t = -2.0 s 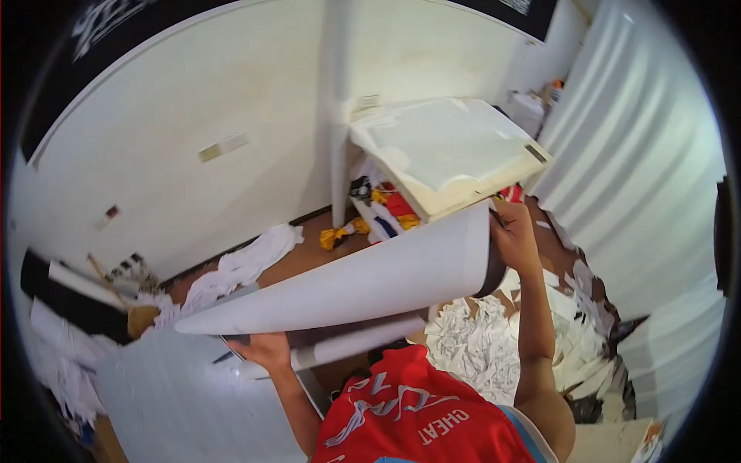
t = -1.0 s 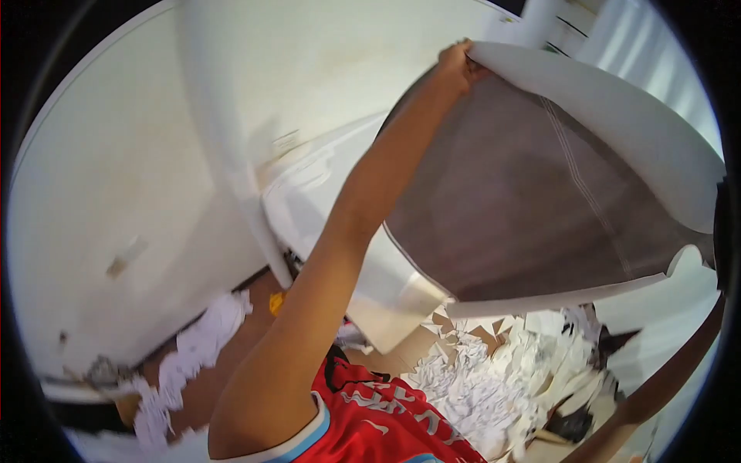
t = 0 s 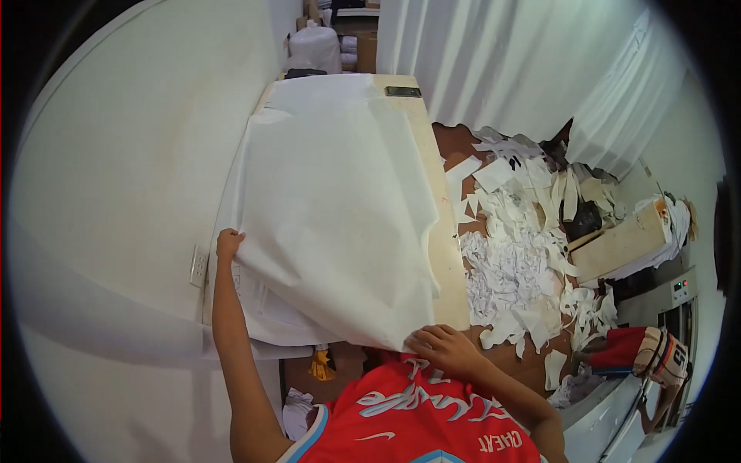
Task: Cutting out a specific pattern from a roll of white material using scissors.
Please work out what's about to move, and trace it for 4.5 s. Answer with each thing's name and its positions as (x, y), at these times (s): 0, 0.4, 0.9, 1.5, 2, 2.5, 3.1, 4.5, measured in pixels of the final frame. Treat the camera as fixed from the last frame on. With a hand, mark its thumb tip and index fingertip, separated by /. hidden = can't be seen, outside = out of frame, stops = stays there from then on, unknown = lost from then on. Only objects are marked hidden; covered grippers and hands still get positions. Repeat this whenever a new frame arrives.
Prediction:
large cut white sheet with gray printed underside: (342, 226) (319, 230) (311, 211) (331, 202) (318, 201) (338, 181) (346, 187) (360, 191)
left hand: (244, 233)/(237, 233) (219, 229)/(213, 228) (213, 228)/(213, 235) (227, 232)/(226, 232) (207, 240)/(206, 237) (224, 220)/(213, 203) (408, 254)/(377, 232) (307, 332)/(292, 352)
right hand: (427, 357)/(411, 342) (406, 318)/(411, 294) (392, 189)/(367, 206) (430, 229)/(436, 206) (403, 171)/(386, 189) (397, 186)/(399, 160) (388, 146)/(377, 153) (411, 130)/(407, 121)

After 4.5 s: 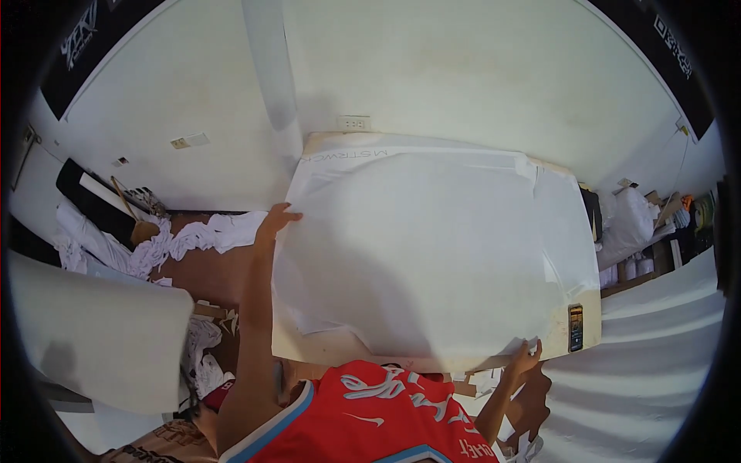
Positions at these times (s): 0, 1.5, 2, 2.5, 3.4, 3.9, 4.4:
large cut white sheet with gray printed underside: (417, 260) (483, 270) (483, 270) hidden hidden hidden hidden
large cut white sheet: (104, 336) (234, 182) (371, 235) (412, 261) (438, 227) (430, 228) (438, 253)
left hand: (300, 215)/(290, 205) (280, 264)/(280, 223) (344, 299)/(334, 285) (321, 305)/(326, 300) (374, 293)/(378, 293) (361, 336)/(353, 327) (362, 305)/(369, 310)
right hand: (526, 343)/(538, 339) (426, 248)/(383, 249) (515, 295)/(507, 280) (531, 318)/(527, 313) (578, 214)/(565, 203) (552, 291)/(551, 290) (542, 312)/(543, 312)

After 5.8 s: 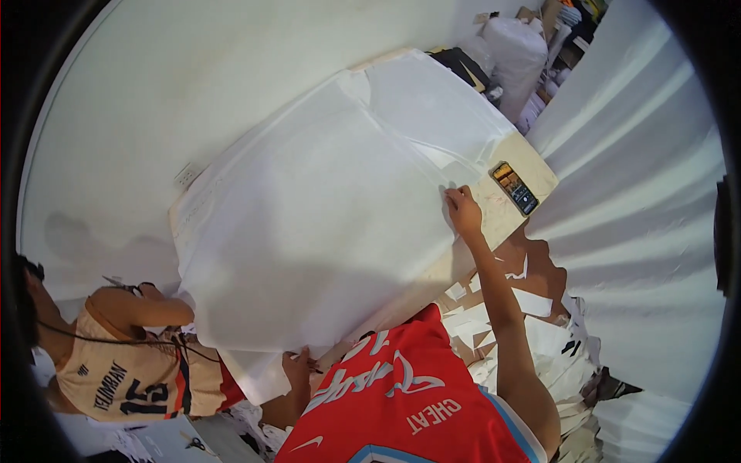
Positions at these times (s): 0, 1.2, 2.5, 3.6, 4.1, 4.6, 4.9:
large cut white sheet: (318, 231) (333, 217) (347, 215) (344, 225) (331, 246) (326, 246) (321, 243)
left hand: (304, 347)/(300, 352) (278, 123)/(268, 141) (322, 114)/(309, 106) unknown
right hand: (447, 199)/(449, 194) (442, 210)/(458, 196) (442, 217)/(457, 199) (450, 213)/(451, 197) (402, 240)/(405, 212) unknown

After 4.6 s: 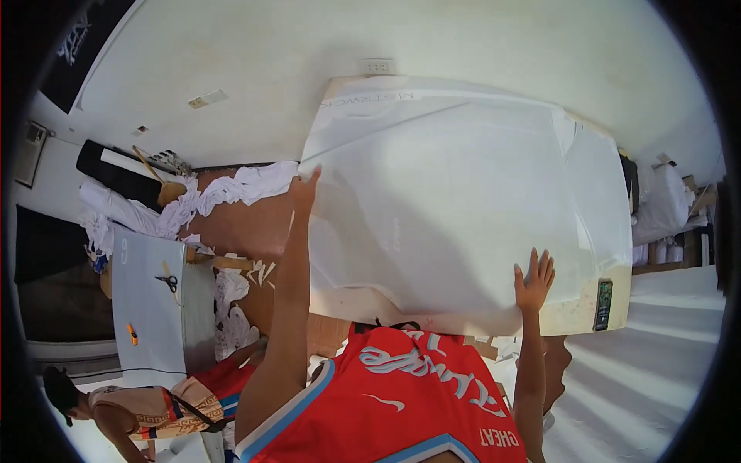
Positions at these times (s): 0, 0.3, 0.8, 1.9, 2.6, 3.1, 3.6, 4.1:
left hand: (320, 171)/(302, 174) (328, 144)/(324, 141) (323, 186)/(308, 173) (320, 255)/(300, 237) (372, 243)/(366, 219) (344, 181)/(341, 162) (340, 169)/(338, 151) (337, 172)/(336, 154)

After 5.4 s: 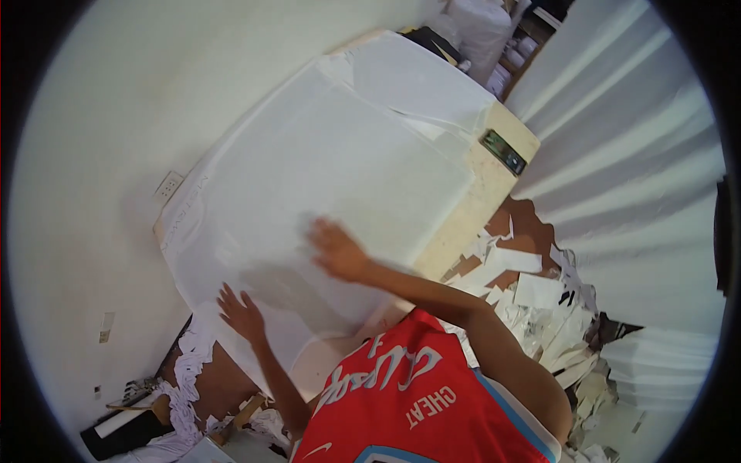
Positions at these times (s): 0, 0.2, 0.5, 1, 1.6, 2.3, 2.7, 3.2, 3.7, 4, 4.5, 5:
left hand: (241, 296)/(223, 287) (267, 316)/(252, 305) (268, 320)/(251, 310) (269, 322)/(252, 313) (267, 324)/(246, 318) (326, 218)/(309, 203) (284, 169)/(271, 155) (216, 268)/(201, 258) (201, 274)/(184, 274) (251, 311)/(223, 316) (354, 443)/(356, 444) (321, 455)/(315, 456)
right hand: (316, 263)/(310, 237) (295, 329)/(277, 312) (365, 264)/(352, 239) (348, 243)/(343, 219) (369, 166)/(368, 142) (335, 265)/(324, 243) unknown

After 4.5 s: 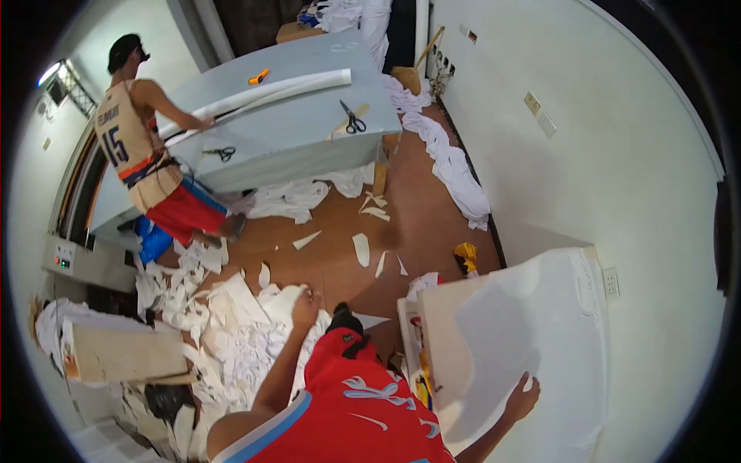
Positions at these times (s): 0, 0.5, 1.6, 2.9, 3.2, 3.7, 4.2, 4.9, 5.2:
large black tailor's shears with brass pivot: (352, 119) (352, 119) (352, 119) (364, 115) (366, 115) (384, 119) (382, 109) stops
black-handled scissors: (221, 153) (221, 153) (221, 153) (221, 153) (230, 148) (228, 146) (227, 155) (229, 140) (229, 140)
roll of white material with gray print inside: (255, 97) (255, 97) (255, 97) (255, 97) (255, 97) (255, 97) (255, 97) (258, 115) (262, 116)
left hand: (320, 294)/(314, 290) (322, 242)/(322, 230) (317, 135)/(310, 130) (253, 149)/(242, 144) (250, 158)/(240, 153) (250, 158)/(240, 155) (252, 153)/(236, 161) (303, 104)/(303, 112) (327, 120)/(327, 123)
right hand: (525, 373)/(533, 377) (370, 244)/(383, 238) (403, 159)/(408, 165) (370, 136)/(381, 124) (373, 136)/(382, 125) (385, 139)/(396, 133) (386, 128)/(396, 122) stops

